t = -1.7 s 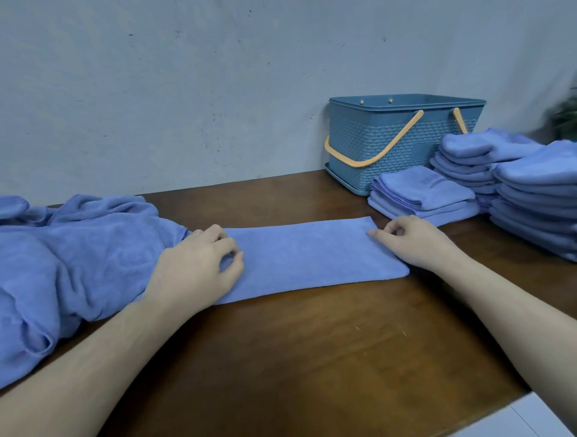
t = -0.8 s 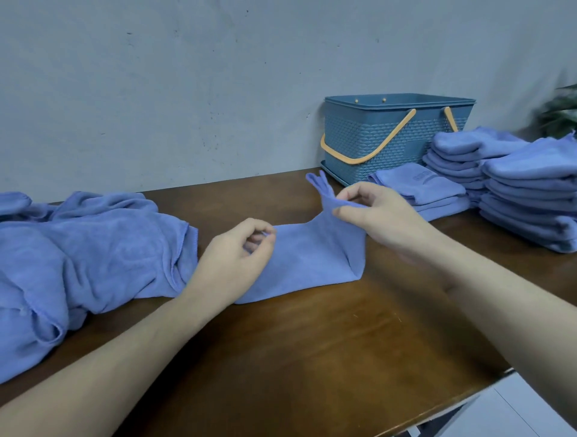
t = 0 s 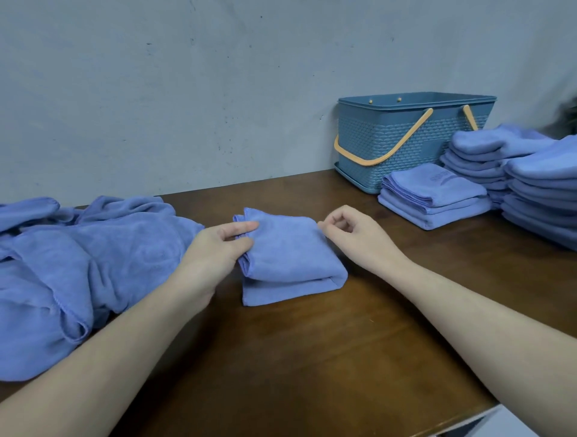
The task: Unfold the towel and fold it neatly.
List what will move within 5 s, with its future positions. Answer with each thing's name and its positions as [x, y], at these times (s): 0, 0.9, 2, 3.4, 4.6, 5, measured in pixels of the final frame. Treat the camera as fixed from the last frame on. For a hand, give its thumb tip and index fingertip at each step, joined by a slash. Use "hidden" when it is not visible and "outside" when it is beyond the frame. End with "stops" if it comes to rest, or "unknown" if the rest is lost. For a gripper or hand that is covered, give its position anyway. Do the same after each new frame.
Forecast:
blue towel: [290, 256] [288, 261] [369, 259] [404, 194] [435, 181] [435, 181]
blue towel: [135, 257] [135, 257] [135, 257] [135, 257] [143, 263] [161, 267]
left hand: [247, 239]/[257, 220] [261, 251]/[246, 225] [364, 232]/[382, 176] [393, 173]/[382, 165] [179, 243]/[175, 251] [228, 243]/[234, 253]
right hand: [318, 224]/[324, 232] [309, 241]/[337, 254] [399, 222]/[392, 221] [419, 171]/[416, 183] [237, 238]/[230, 227] [245, 248]/[241, 242]

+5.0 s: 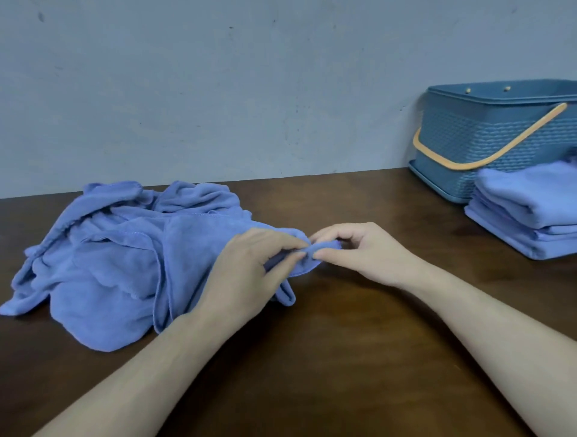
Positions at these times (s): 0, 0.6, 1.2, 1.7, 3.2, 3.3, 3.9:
blue towel: [221, 252] [287, 266] [310, 288] [350, 299] [421, 310] [422, 311] [433, 317]
blue towel: hidden hidden hidden [190, 225] [215, 233] [220, 234] [225, 230]
left hand: [297, 248]/[302, 260] [306, 266]/[288, 272] [355, 270]/[347, 273] [321, 267]/[319, 270] [277, 220]/[273, 242] [289, 218]/[284, 239] [348, 244]/[333, 224]
right hand: [313, 254]/[309, 247] [414, 211]/[415, 206] [361, 263]/[342, 257] [374, 253]/[398, 268] [404, 254]/[415, 250] [402, 252]/[418, 248] [400, 249]/[408, 253]

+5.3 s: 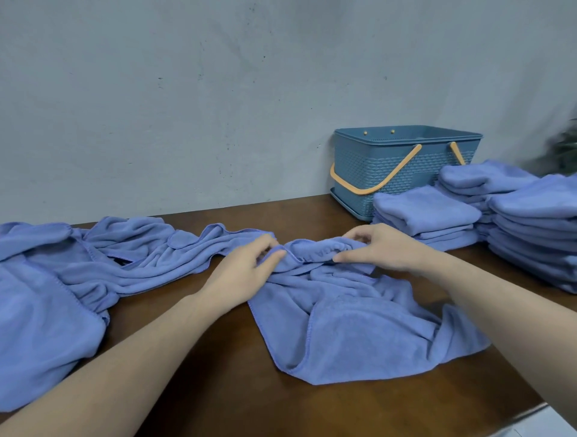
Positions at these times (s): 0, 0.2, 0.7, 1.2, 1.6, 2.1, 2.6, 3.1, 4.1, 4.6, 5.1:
blue towel: [352, 315] [345, 313] [336, 312] [318, 286] [319, 294] [315, 275] [323, 278] [327, 287] [297, 265] [314, 318] [313, 286]
left hand: [282, 251]/[277, 262] [265, 237]/[256, 249] [241, 224]/[238, 233] [242, 207]/[243, 203] [277, 231]/[269, 226] [318, 256]/[312, 260] [294, 309]/[298, 305] [319, 313]/[315, 315] [261, 252]/[253, 260] [263, 292]/[254, 297] [258, 234]/[252, 236]
right hand: [332, 258]/[339, 248] [343, 246]/[355, 240] [342, 221]/[325, 212] [320, 210]/[306, 205] [310, 225]/[300, 221] [302, 238]/[305, 248] [366, 319]/[368, 307] [365, 301]/[368, 293] [340, 240]/[359, 250] [375, 283]/[400, 295] [366, 221]/[354, 220]

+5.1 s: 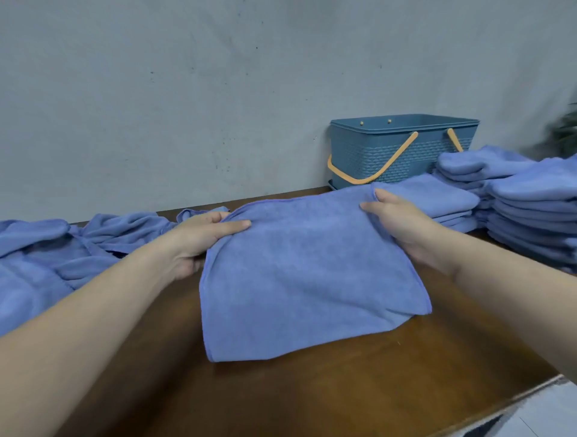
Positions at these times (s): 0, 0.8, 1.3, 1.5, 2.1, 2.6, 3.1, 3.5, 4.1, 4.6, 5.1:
blue towel: [311, 275] [307, 280] [302, 284] [304, 281] [303, 276] [304, 274] [304, 272] [302, 271] [290, 295] stops
left hand: [254, 225]/[249, 227] [236, 240]/[241, 238] [229, 213]/[227, 215] [234, 209]/[227, 207] [230, 239]/[220, 217] [241, 295]/[239, 305] [262, 301]/[258, 291] [229, 306]/[211, 307] [195, 369]/[211, 338] [191, 345]/[194, 343] [189, 336]/[197, 322]
right hand: [363, 209]/[351, 209] [325, 227]/[337, 226] [335, 208]/[343, 216] [337, 210]/[334, 214] [354, 224]/[363, 218] [382, 274]/[392, 286] [391, 265]/[397, 277] [395, 265]/[403, 275] [390, 330]/[379, 304] [394, 319]/[388, 308] [396, 315]/[397, 318]

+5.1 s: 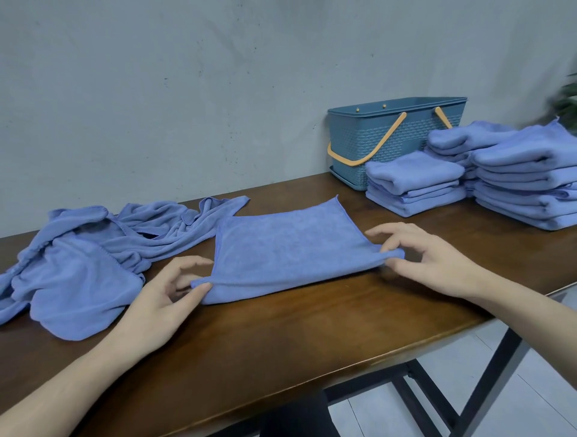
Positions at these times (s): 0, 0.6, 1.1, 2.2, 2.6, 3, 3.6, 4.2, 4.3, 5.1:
blue towel: [290, 252] [296, 264] [297, 251] [292, 253] [296, 248] [274, 250] [259, 252] [260, 254] [259, 253] [336, 253]
left hand: [210, 284]/[216, 272] [222, 270]/[234, 253] [225, 239]/[238, 217] [227, 252]/[226, 252] [236, 251]/[239, 248] [219, 215]/[224, 200] [225, 224]/[235, 236] [234, 248]/[217, 251] [234, 248]/[222, 255] [315, 222]/[328, 189]
right hand: [382, 266]/[382, 267] [379, 250]/[367, 241] [344, 202]/[329, 197] [338, 226]/[361, 238] [336, 205]/[336, 203] [262, 219]/[257, 184] [262, 230]/[262, 228] [272, 235]/[285, 227] [270, 228]/[285, 236] [343, 210]/[342, 202]

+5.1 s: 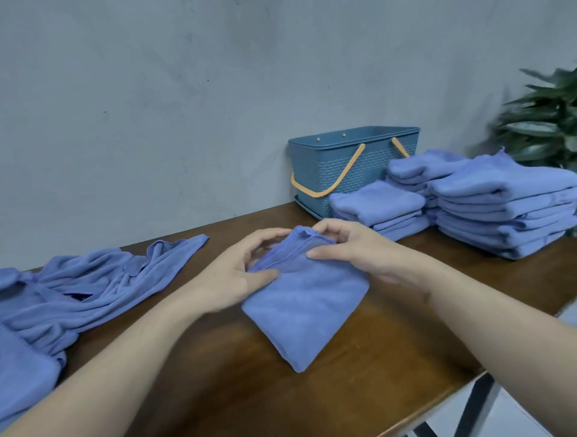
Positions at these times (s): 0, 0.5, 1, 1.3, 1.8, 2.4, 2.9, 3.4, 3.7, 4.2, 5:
blue towel: [305, 296] [374, 232] [372, 193] [370, 204] [372, 192] [381, 190] stops
blue towel: [113, 293] [113, 293] [113, 293] [113, 293] [113, 293] [128, 297] [168, 309] [212, 292] [219, 294] [233, 311] [229, 293]
left hand: [276, 272]/[288, 234] [339, 218]/[330, 186] [340, 178]/[344, 174] [349, 192]/[349, 190] [319, 215]/[321, 215] [184, 287]/[177, 268] [194, 282]/[187, 268] [197, 301]/[195, 290] [203, 294]/[193, 301] [236, 264]/[236, 276] [213, 247]/[211, 244]
right hand: [306, 256]/[305, 247] [393, 193]/[393, 199] [391, 166]/[387, 161] [379, 181]/[378, 184] [350, 197]/[338, 197] [237, 280]/[225, 273] [204, 292]/[193, 257] [280, 256]/[283, 256] [267, 264]/[247, 258] [256, 275]/[276, 267] [245, 273]/[245, 276]

